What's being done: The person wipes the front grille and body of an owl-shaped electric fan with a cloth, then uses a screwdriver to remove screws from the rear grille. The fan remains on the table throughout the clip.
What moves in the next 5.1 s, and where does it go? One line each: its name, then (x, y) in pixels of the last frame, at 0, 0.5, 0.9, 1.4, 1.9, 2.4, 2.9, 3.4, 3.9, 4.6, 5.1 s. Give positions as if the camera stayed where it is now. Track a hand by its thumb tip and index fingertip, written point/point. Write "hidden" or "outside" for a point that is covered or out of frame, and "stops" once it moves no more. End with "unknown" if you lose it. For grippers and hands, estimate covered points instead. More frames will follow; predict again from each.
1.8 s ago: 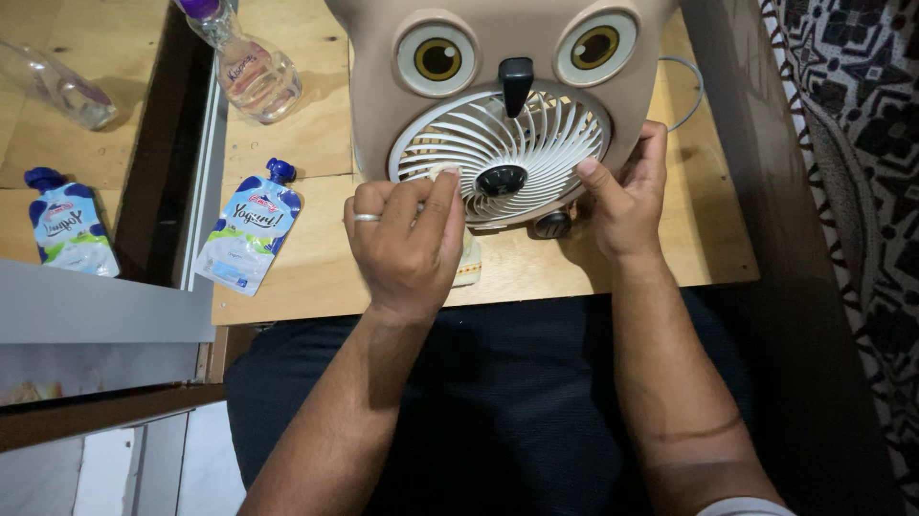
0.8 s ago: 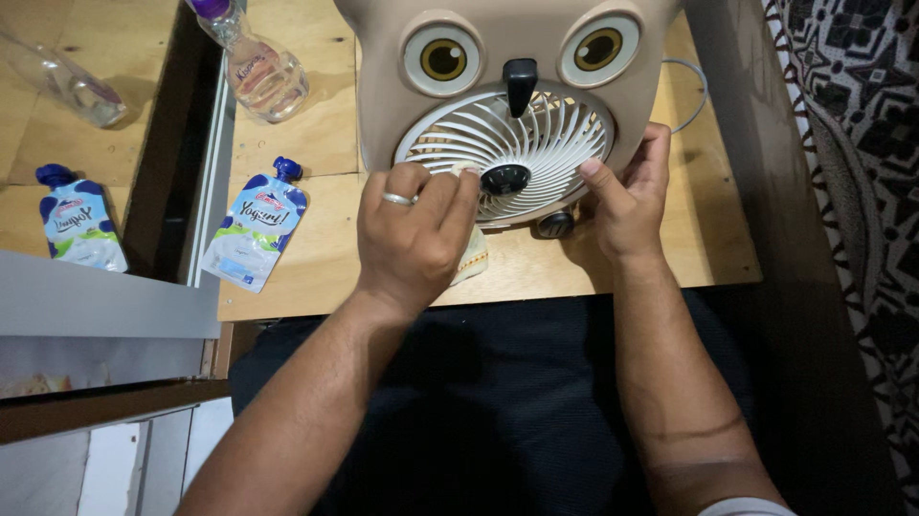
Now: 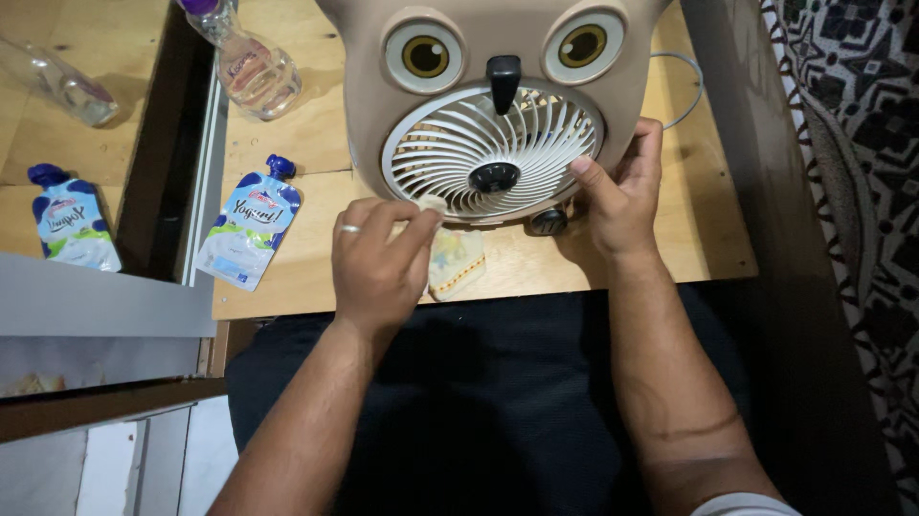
cream cleaning cloth: (452, 258) (447, 257) (466, 254) (468, 258) (446, 264) (443, 299) (460, 284) (459, 297) (462, 284) (482, 222) (486, 221)
left hand: (431, 227)/(438, 210) (413, 202)/(410, 187) (444, 193)/(442, 177) (463, 198)/(464, 177) (422, 244)/(420, 232) (430, 287)/(426, 245) (411, 272)/(412, 269) (384, 254)/(382, 240) (400, 246)/(405, 239) (417, 194)/(409, 189) (429, 184)/(419, 176)
right hand: (577, 159)/(612, 127) (578, 160)/(613, 128) (576, 158)/(612, 127) (575, 160)/(610, 128) (582, 164)/(611, 118) (479, 285)/(478, 238) (467, 281)/(484, 267) (493, 303)/(520, 279) (522, 241)/(517, 232) (550, 185)/(563, 180) (561, 178)/(576, 179)

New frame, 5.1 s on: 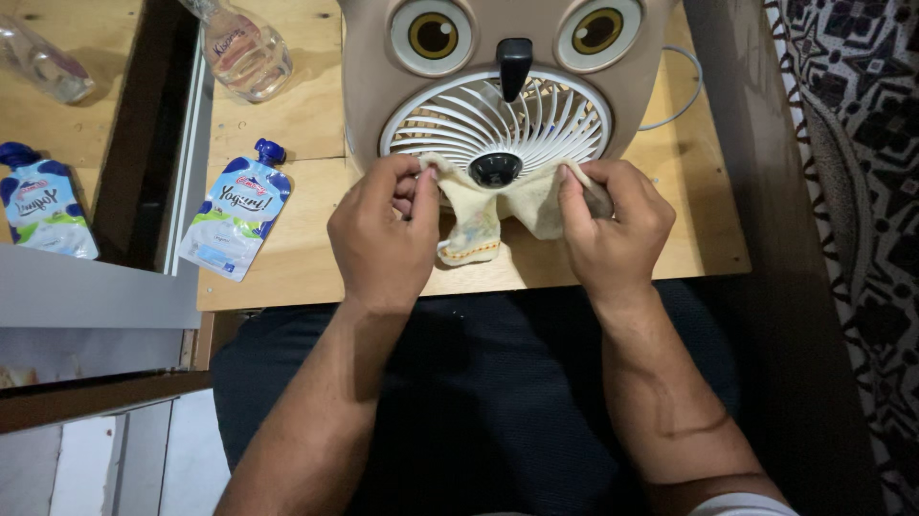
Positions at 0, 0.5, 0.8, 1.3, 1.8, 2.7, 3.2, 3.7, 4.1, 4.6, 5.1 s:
cream cleaning cloth: (488, 212) (544, 244) (571, 253) (562, 225) (570, 208) (524, 252) (510, 245) (494, 249) (465, 279) (525, 238) (514, 248)
left hand: (430, 172)/(420, 164) (397, 204)/(383, 186) (409, 182)/(329, 103) (432, 217)/(366, 151) (398, 188)/(303, 111) (441, 93)/(388, 34) (443, 98)/(387, 35) (442, 96)/(386, 41) (438, 97)/(389, 41) (488, 127)/(341, 17) (494, 134)/(342, 16)
right hand: (566, 170)/(581, 171) (575, 196)/(590, 191) (566, 182)/(561, 175) (563, 159)/(577, 148) (592, 149)/(595, 139) (521, 207)/(543, 212) (509, 200)/(533, 211) (506, 193)/(519, 210) (488, 207)/(502, 222) (550, 166)/(582, 154) (508, 195)/(523, 168)

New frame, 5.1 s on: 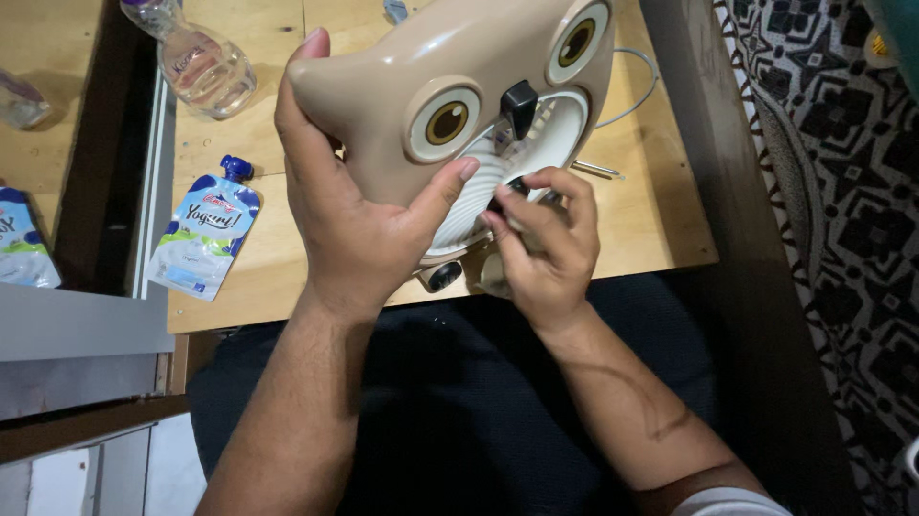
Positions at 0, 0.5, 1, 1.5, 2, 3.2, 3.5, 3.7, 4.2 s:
cream cleaning cloth: (497, 272) (513, 249) (535, 232) (529, 233) (529, 237) (525, 249) (522, 250) (517, 281) (534, 241)
left hand: (472, 167)/(307, 66) (479, 173)/(311, 68) (471, 168)/(329, 74) (470, 169)/(326, 73) (466, 177)/(325, 72) (454, 165)/(331, 83) (472, 175)/(335, 89) (462, 183)/(332, 88) (452, 165)/(333, 87)
right hand: (487, 218)/(501, 194) (496, 222)/(521, 174) (507, 212)/(553, 148) (490, 216)/(534, 164) (492, 222)/(521, 186) (506, 217)/(538, 190) (525, 199)/(571, 147) (550, 228)/(557, 163) (498, 220)/(537, 183)

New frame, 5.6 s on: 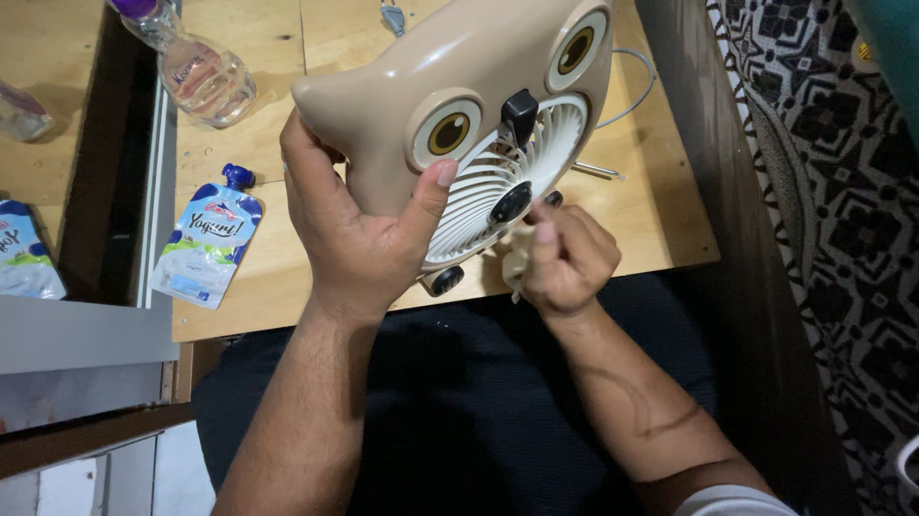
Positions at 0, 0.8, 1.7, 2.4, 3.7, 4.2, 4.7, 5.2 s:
cream cleaning cloth: (517, 264) (536, 268) (532, 265) (523, 249) (530, 276) (532, 280) (533, 283) (543, 282)
left hand: (446, 165)/(335, 103) (443, 163)/(334, 101) (454, 171)/(332, 102) (433, 153)/(302, 57) (416, 145)/(321, 74) (409, 142)/(320, 78) stops
right hand: (545, 218)/(540, 203) (567, 193)/(553, 168) (564, 195)/(576, 132) (502, 223)/(514, 176) (558, 215)/(554, 193) (556, 215)/(565, 157) (558, 214)/(553, 176) (575, 207)/(557, 203)

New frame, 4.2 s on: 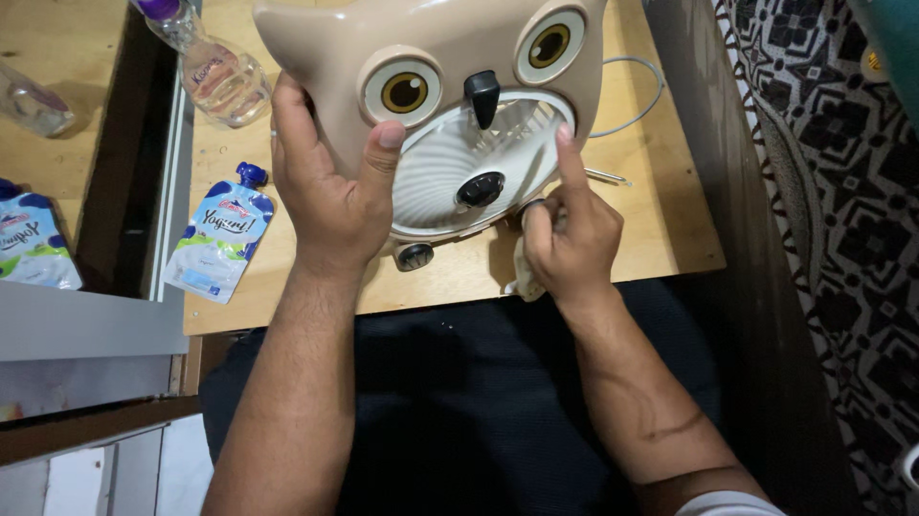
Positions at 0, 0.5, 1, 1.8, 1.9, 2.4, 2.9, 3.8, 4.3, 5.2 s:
cream cleaning cloth: (527, 272) (527, 275) (539, 275) (519, 245) (519, 243) (511, 235) (510, 234) (526, 234) (532, 326) (520, 251)
left hand: (400, 129)/(319, 70) (400, 128)/(319, 70) (400, 123)/(318, 68) (415, 135)/(314, 69) (415, 135)/(312, 70) (413, 132)/(316, 70) (409, 130)/(313, 70) (412, 129)/(316, 71) (381, 134)/(310, 66) (411, 135)/(312, 69)
right hand: (552, 208)/(559, 150) (553, 206)/(547, 168) (571, 200)/(552, 196) (497, 215)/(501, 174) (494, 215)/(503, 175) (473, 208)/(507, 178) (472, 210)/(503, 180) (490, 202)/(532, 152) (502, 257)/(488, 246) (503, 213)/(516, 175)

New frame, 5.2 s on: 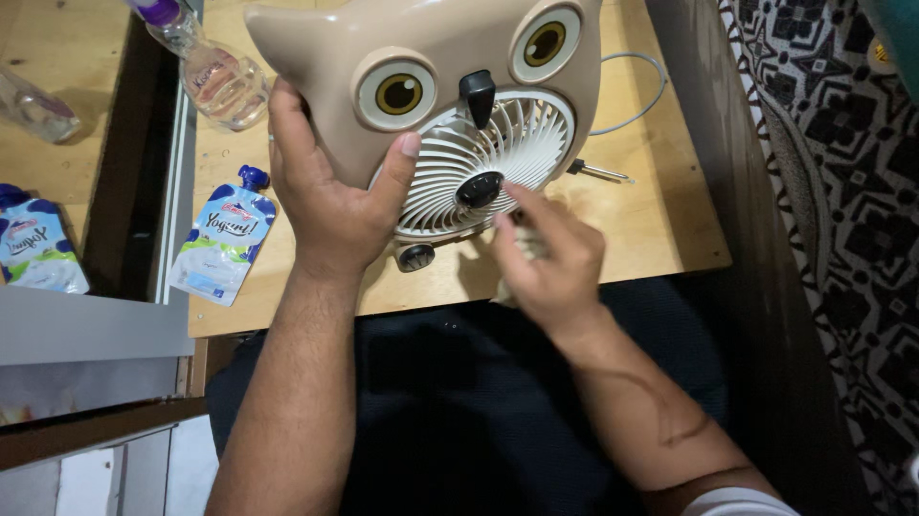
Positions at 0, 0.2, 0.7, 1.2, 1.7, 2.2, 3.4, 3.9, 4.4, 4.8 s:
cream cleaning cloth: (520, 252) (508, 253) (532, 248) (556, 377) (549, 334) (549, 268) (537, 254) (520, 253) (501, 232) (500, 236)
left hand: (409, 138)/(309, 74) (412, 137)/(310, 76) (406, 135)/(313, 74) (384, 142)/(313, 70) (390, 138)/(314, 72) (395, 131)/(313, 72) (436, 152)/(315, 75) (439, 153)/(321, 82) (434, 147)/(319, 77) (430, 146)/(319, 80)
right hand: (502, 214)/(514, 177) (481, 227)/(487, 186) (521, 201)/(544, 128) (484, 318)/(477, 285) (498, 282)/(505, 231) (511, 248)/(508, 197) (498, 235)/(510, 180) (483, 241)/(497, 185) (466, 212)/(497, 183) (472, 216)/(481, 182)

